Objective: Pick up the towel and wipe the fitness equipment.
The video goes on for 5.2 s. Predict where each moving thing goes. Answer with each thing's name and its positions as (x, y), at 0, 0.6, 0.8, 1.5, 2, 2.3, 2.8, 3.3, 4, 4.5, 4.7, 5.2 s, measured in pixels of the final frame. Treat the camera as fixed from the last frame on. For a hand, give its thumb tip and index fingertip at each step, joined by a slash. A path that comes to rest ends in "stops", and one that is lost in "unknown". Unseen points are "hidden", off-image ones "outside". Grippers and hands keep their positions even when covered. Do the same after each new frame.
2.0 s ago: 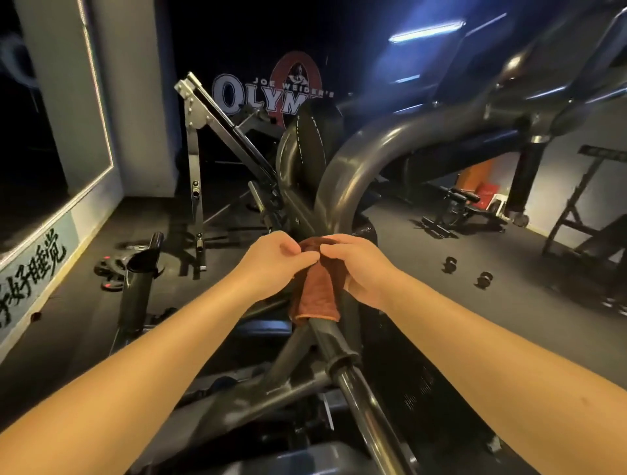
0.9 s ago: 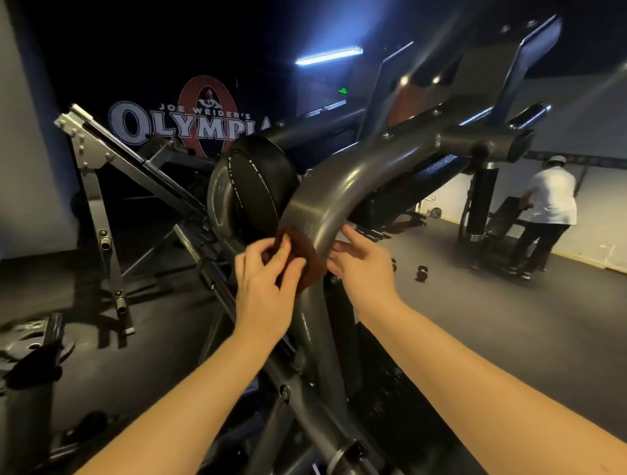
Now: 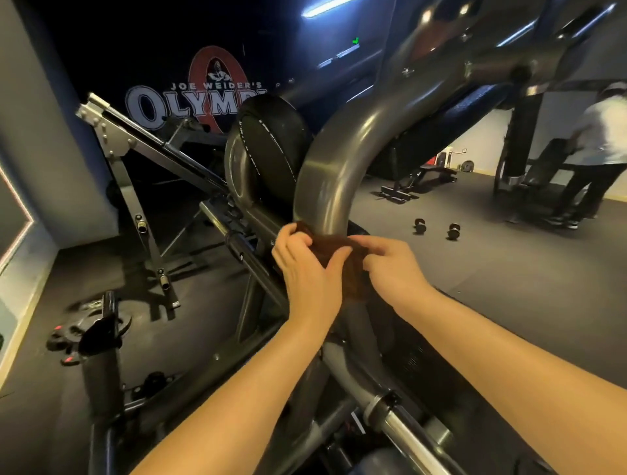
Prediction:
reddish-brown towel: (333, 257) (337, 219) (333, 271) (343, 302) (341, 337) (362, 337) (358, 303) (359, 327) (376, 370) (365, 334) (369, 322) (351, 369)
left hand: (346, 250)/(316, 238) (351, 218)/(314, 195) (347, 273)/(311, 248) (353, 297)/(320, 278) (335, 309)/(335, 301) (330, 300)/(329, 289) (331, 283)/(312, 268) (351, 315)/(326, 297) (352, 320)/(329, 311) (356, 320)/(331, 312) (349, 323)/(332, 307) (336, 359)/(330, 334)
right hand: (367, 260)/(345, 239) (372, 275)/(356, 247) (373, 282)/(356, 253) (371, 305)/(352, 294) (350, 329)/(345, 317) (373, 326)/(366, 320) (358, 303)/(368, 287) (373, 324)/(373, 318) (387, 372)/(385, 361) (374, 334)/(371, 322) (379, 322)/(369, 302) (367, 385)/(344, 372)

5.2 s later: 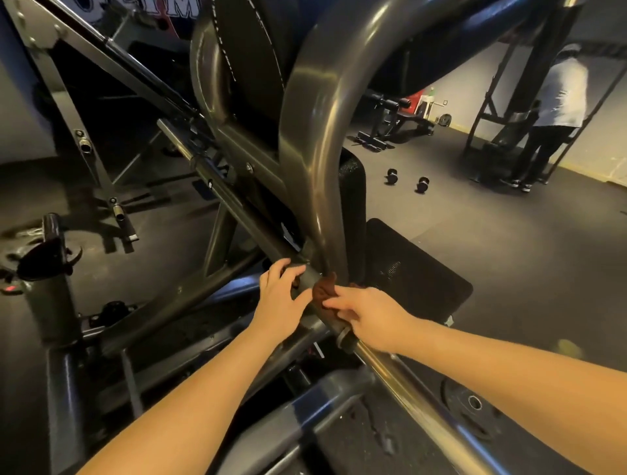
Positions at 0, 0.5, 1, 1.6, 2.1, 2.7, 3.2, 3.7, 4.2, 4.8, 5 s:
reddish-brown towel: (327, 299) (397, 348) (407, 378) (395, 362) (384, 357) outside (476, 457) outside (382, 343) (353, 305) (334, 307)
left hand: (312, 289)/(307, 265) (335, 299)/(331, 279) (354, 321)/(359, 311) (355, 322)/(358, 315) (343, 316)/(357, 311) (464, 406)/(459, 412) (461, 418)/(456, 420) (404, 369)/(407, 364) (340, 330)/(349, 322) (356, 300)/(345, 278) (321, 291)/(320, 280)
right hand: (342, 313)/(320, 301) (410, 363)/(387, 351) (429, 416)/(405, 398) (388, 380)/(389, 338) (373, 388)/(387, 335) outside outside/(484, 447) outside/(499, 455) (371, 345)/(380, 348) (364, 277)/(343, 281) (348, 283)/(330, 281)

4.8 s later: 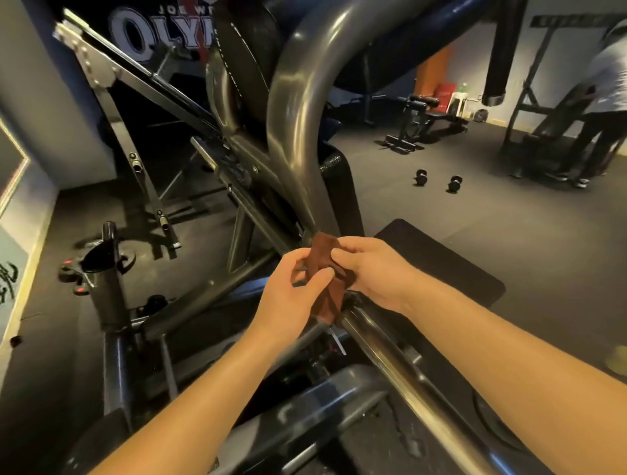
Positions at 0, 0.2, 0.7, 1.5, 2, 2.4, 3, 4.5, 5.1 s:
reddish-brown towel: (326, 274) (311, 276) (329, 276) (330, 267) (318, 277) (308, 255) (293, 245) (266, 211) (252, 198)
left hand: (327, 269)/(320, 251) (301, 264)/(300, 254) (332, 292)/(334, 279) (341, 268)/(337, 273) (332, 281)/(319, 284) (314, 251)/(302, 253) (293, 253)/(295, 244) (275, 216)/(272, 211) (255, 194)/(248, 193)
right hand: (335, 250)/(318, 254) (322, 256)/(308, 255) (355, 300)/(349, 289) (353, 297)/(359, 271) (352, 297)/(344, 286) (357, 298)/(346, 287) (296, 271)/(309, 257) (298, 258)/(314, 248) (298, 255)/(314, 248)

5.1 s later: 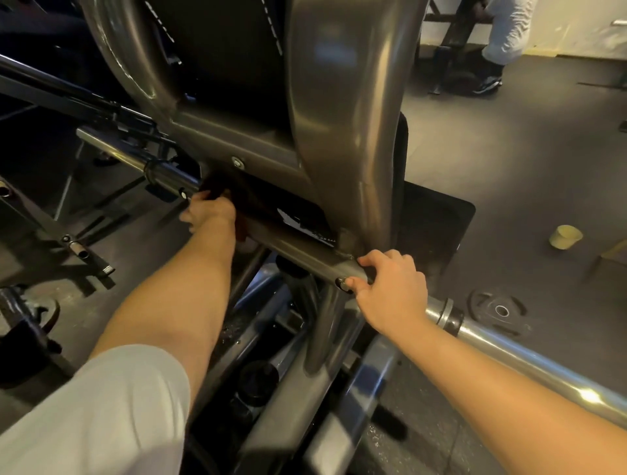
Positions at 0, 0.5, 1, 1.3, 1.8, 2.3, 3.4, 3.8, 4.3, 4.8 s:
reddish-brown towel: (225, 201) (268, 230) (316, 274) (257, 161) (230, 96) (257, 141) (203, 97) (273, 129) (199, 93) (208, 123)
left hand: (229, 194)/(216, 195) (289, 226)/(256, 223) (299, 257)/(288, 246) (249, 167)/(221, 146) (240, 125)/(233, 104) (257, 122)/(237, 119) (202, 99)/(197, 96) (278, 142)/(277, 140) (194, 86)/(194, 93) (206, 133)/(208, 138)
right hand: (349, 271)/(360, 251) (348, 273)/(359, 253) (362, 264)/(389, 232) (345, 216)/(400, 177) (351, 211)/(390, 175) (351, 212)/(391, 175) (356, 233)/(392, 179) (357, 237)/(394, 180) (364, 240)/(392, 179) (367, 241)/(396, 181)

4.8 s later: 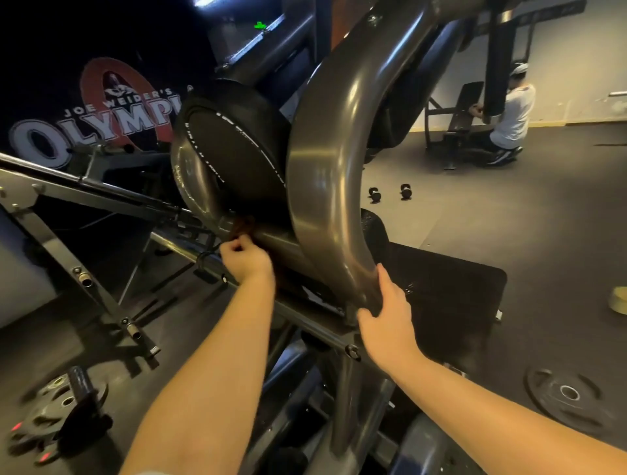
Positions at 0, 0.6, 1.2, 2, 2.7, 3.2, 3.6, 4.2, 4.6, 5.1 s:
reddish-brown towel: (243, 230) (294, 270) (333, 332) (392, 322) (412, 345) (439, 362) (578, 435) outside outside outside
left hand: (241, 237)/(243, 240) (284, 267)/(288, 271) (324, 314)/(324, 323) (354, 344)/(336, 322) (357, 348)/(338, 320) (387, 363)/(374, 333) (448, 400)/(440, 372) (532, 455)/(513, 412) outside outside
right hand: (362, 311)/(380, 262) (361, 313)/(378, 263) (379, 312)/(388, 278) (392, 321)/(396, 309) (413, 346)/(405, 340) (448, 366)/(436, 359) (581, 445)/(570, 438) outside outside outside

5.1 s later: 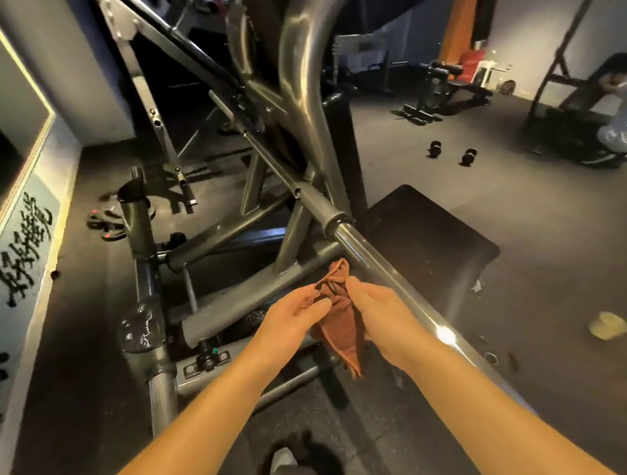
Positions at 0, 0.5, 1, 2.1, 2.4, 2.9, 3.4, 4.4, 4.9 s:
reddish-brown towel: (339, 313) (267, 298) (252, 299) (265, 283) (292, 278) (319, 253) (323, 249) (312, 250) (317, 252)
left hand: (332, 299)/(333, 291) (267, 284)/(263, 294) (249, 300)/(249, 278) (266, 277)/(270, 274) (266, 269)/(266, 269) (282, 281)/(267, 267) stops
right hand: (346, 277)/(328, 295) (280, 277)/(281, 283) (253, 287)/(250, 288) (275, 276)/(261, 284) (299, 266)/(294, 269) (304, 270)/(308, 256) (310, 261)/(313, 249) (303, 262)/(302, 259) (305, 261)/(302, 256)

